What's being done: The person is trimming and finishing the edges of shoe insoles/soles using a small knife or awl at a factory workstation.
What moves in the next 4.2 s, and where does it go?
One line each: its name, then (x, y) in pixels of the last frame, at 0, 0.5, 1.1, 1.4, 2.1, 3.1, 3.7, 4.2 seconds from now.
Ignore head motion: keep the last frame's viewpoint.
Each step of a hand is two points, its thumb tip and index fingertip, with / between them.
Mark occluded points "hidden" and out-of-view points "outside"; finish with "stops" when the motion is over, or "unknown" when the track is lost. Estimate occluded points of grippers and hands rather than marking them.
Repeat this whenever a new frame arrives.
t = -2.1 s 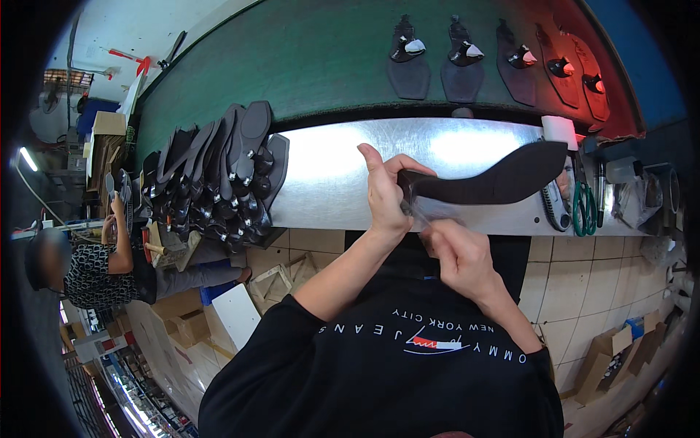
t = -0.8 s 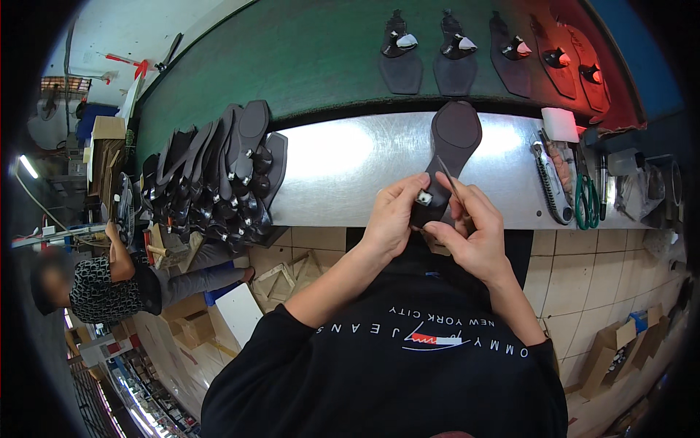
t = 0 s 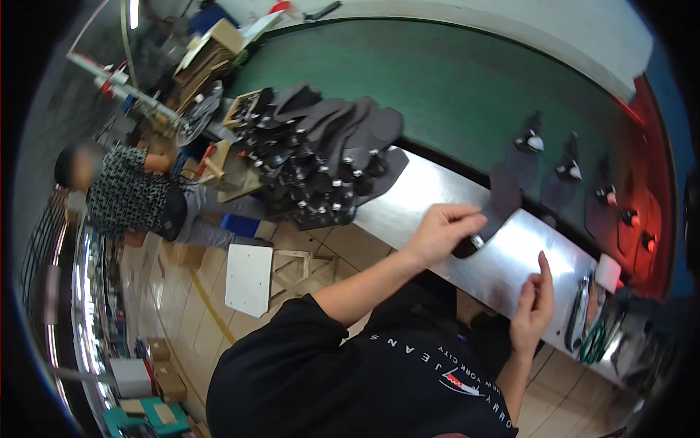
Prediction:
black shoe sole with heel: (495, 210) (348, 135) hidden hidden hidden (360, 130) stops
black shoe sole with heel: (525, 153) (525, 153) (502, 134) (503, 137) (519, 197) (514, 299) (512, 305) (511, 311)
wooden-handled awl: (539, 283) (553, 263) (552, 268) (559, 277) stops
left hand: (475, 219)/(480, 215) (319, 129)/(310, 118) (508, 124)/(504, 114) (510, 144)/(506, 131) (521, 180)/(523, 167) (491, 282)/(506, 262) (489, 287)/(504, 269) (486, 295)/(510, 280)
right hand: (524, 283)/(539, 256) (547, 275)/(552, 255) (547, 266)/(555, 246) (547, 270)/(561, 251) (543, 280)/(554, 268) (512, 328)/(537, 295) (510, 330)/(529, 299) (509, 329)/(529, 299)

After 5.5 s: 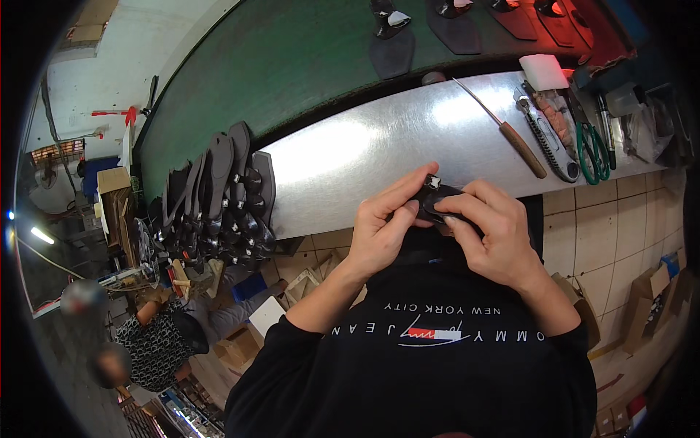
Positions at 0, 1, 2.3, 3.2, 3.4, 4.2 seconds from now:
black shoe sole with heel: (446, 205) (446, 206) (438, 224) (405, 135) (422, 128) (437, 141)
wooden-handled awl: (502, 126) (502, 126) (502, 126) (487, 165) (431, 221) (445, 192)
left hand: (415, 205)/(430, 170) (412, 195)/(429, 166) (423, 209)/(431, 207) (359, 173)/(381, 165) (383, 166)/(402, 164) (388, 165)/(405, 174)
right hand: (456, 219)/(452, 209) (445, 229)/(445, 215) (442, 221)/(450, 214) (475, 168)/(462, 147) (436, 223)/(425, 174) (444, 199)/(429, 182)

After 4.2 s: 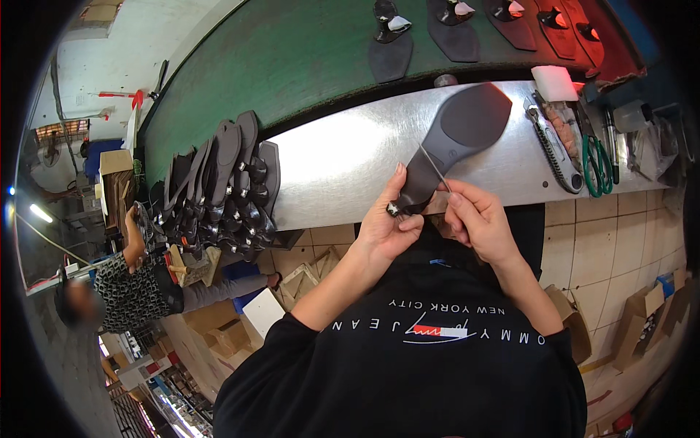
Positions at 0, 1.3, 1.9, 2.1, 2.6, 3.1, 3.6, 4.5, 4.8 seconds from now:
black shoe sole with heel: (446, 145) (448, 114) (394, 99) (402, 98) (368, 98) (204, 179) (205, 165) stops
black shoe sole with heel: (389, 39) (389, 39) (389, 39) (389, 39) (389, 39) (389, 39) (389, 39) (398, 91) (481, 187)
wooden-handled awl: (452, 195) (418, 231) (414, 235) (435, 215) (399, 236) (465, 174) (508, 125) (517, 133) (517, 133)
left hand: (397, 164)/(413, 174) (354, 140)/(398, 158) (368, 138)/(392, 155) (341, 140)/(378, 147) (286, 151)/(330, 155) (171, 206)/(180, 208) (348, 53)/(334, 45) (387, 91)/(384, 73) (440, 203)/(441, 185)
right hand: (450, 201)/(437, 184) (423, 238)/(424, 233) (416, 235)/(420, 235) (430, 219)/(431, 223) (404, 239)/(407, 243) (465, 177)/(466, 189) (515, 134)/(512, 114) (498, 150)/(495, 131) (511, 169)/(501, 151)

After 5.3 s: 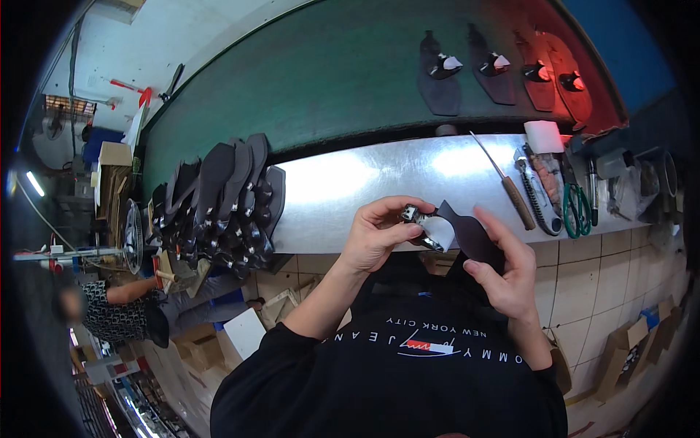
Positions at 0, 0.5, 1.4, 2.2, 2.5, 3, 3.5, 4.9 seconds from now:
black shoe sole with heel: (465, 233) (447, 238) (455, 240) (468, 238) (465, 234) (462, 235) (460, 240) (457, 254)
left hand: (415, 233)/(421, 205) (415, 240)/(419, 212) (415, 244)/(424, 216) (412, 248)/(434, 228) (417, 239)/(440, 213) (421, 240)/(442, 210) (425, 236)/(440, 208) (421, 231)/(434, 235)
right hand: (470, 263)/(480, 221) (462, 266)/(462, 228) (460, 264)/(458, 228) (454, 260)/(452, 227) (453, 253)/(454, 223) (453, 252)/(452, 244) (446, 264)/(448, 247) (442, 253)/(454, 253)

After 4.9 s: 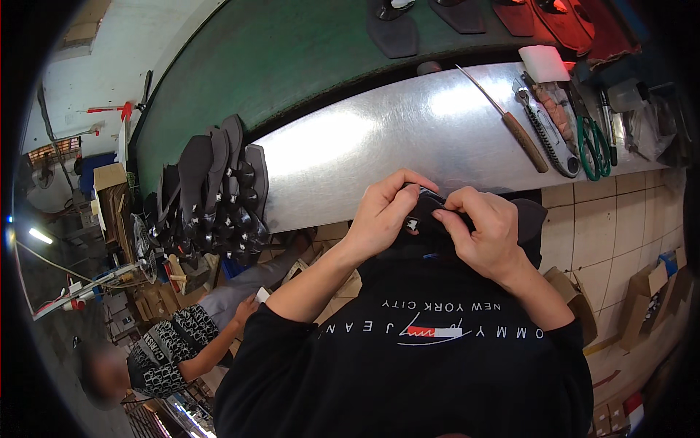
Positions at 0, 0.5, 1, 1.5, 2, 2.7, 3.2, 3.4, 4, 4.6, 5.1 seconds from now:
black shoe sole with heel: (454, 217) (455, 216) (449, 216) (365, 120) (428, 109) (445, 136) (456, 157) (458, 156) (375, 111) (333, 106) (234, 169)
wooden-handled awl: (504, 115) (504, 115) (504, 115) (500, 117) (422, 203) (421, 210) (432, 195) (418, 207) (425, 204) (430, 205) (448, 157)
left hand: (415, 187)/(431, 190) (424, 197)/(427, 191) (415, 201)/(418, 197) (319, 164)/(328, 150) (379, 151)/(393, 155) (339, 149)/(394, 157) (311, 166)/(392, 163) (313, 156)/(390, 164) (374, 133)/(387, 165) (301, 130)/(331, 138) (219, 192)/(214, 192)
right hand: (442, 210)/(456, 210) (444, 209)/(459, 204) (440, 214)/(442, 205) (495, 117)/(491, 94) (429, 212)/(416, 169) (423, 214)/(419, 170) (438, 203)/(429, 191) (428, 212)/(420, 203) (428, 209)/(431, 207) (435, 208)/(434, 210) (456, 163)/(455, 165)

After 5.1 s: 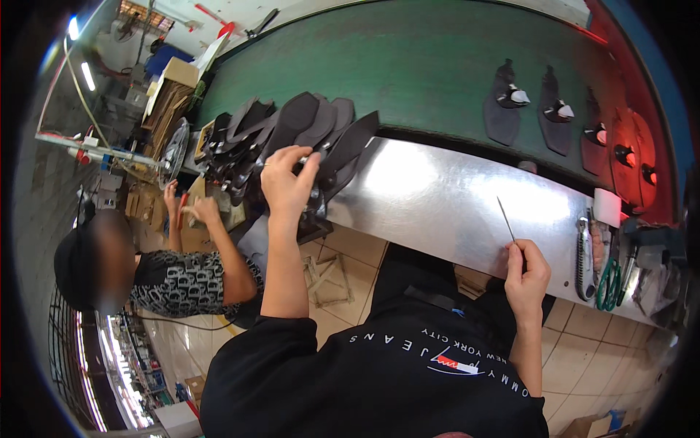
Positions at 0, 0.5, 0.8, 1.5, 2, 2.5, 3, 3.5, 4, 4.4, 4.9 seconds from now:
black shoe sole with heel: (341, 148) (333, 141) (349, 147) (361, 156) stops
black shoe sole with heel: (503, 105) (503, 105) (503, 105) (495, 103) (499, 100) (537, 273) (507, 282) (493, 286) (488, 289) (489, 290) (487, 297)
wooden-handled awl: (515, 243) (526, 254) (529, 243) (560, 236) (564, 242) stops
left hand: (311, 157)/(305, 153) (328, 158)/(318, 158) (341, 153)/(323, 156) (499, 99)/(487, 84) (503, 105)/(498, 93) (493, 271)/(504, 257) (469, 263)/(480, 251) (460, 269)/(471, 249) (458, 277)/(469, 254) (459, 279)/(471, 256) (455, 286)/(473, 267)
right hand: (516, 250)/(514, 252) (518, 247)/(517, 242) (521, 242)/(520, 241) (549, 241)/(559, 218) (552, 252)/(563, 230) (549, 278)/(556, 241) (500, 303)/(523, 289) (490, 310)/(508, 278) (485, 310)/(500, 283) (485, 310)/(498, 281) (484, 309)/(494, 281)

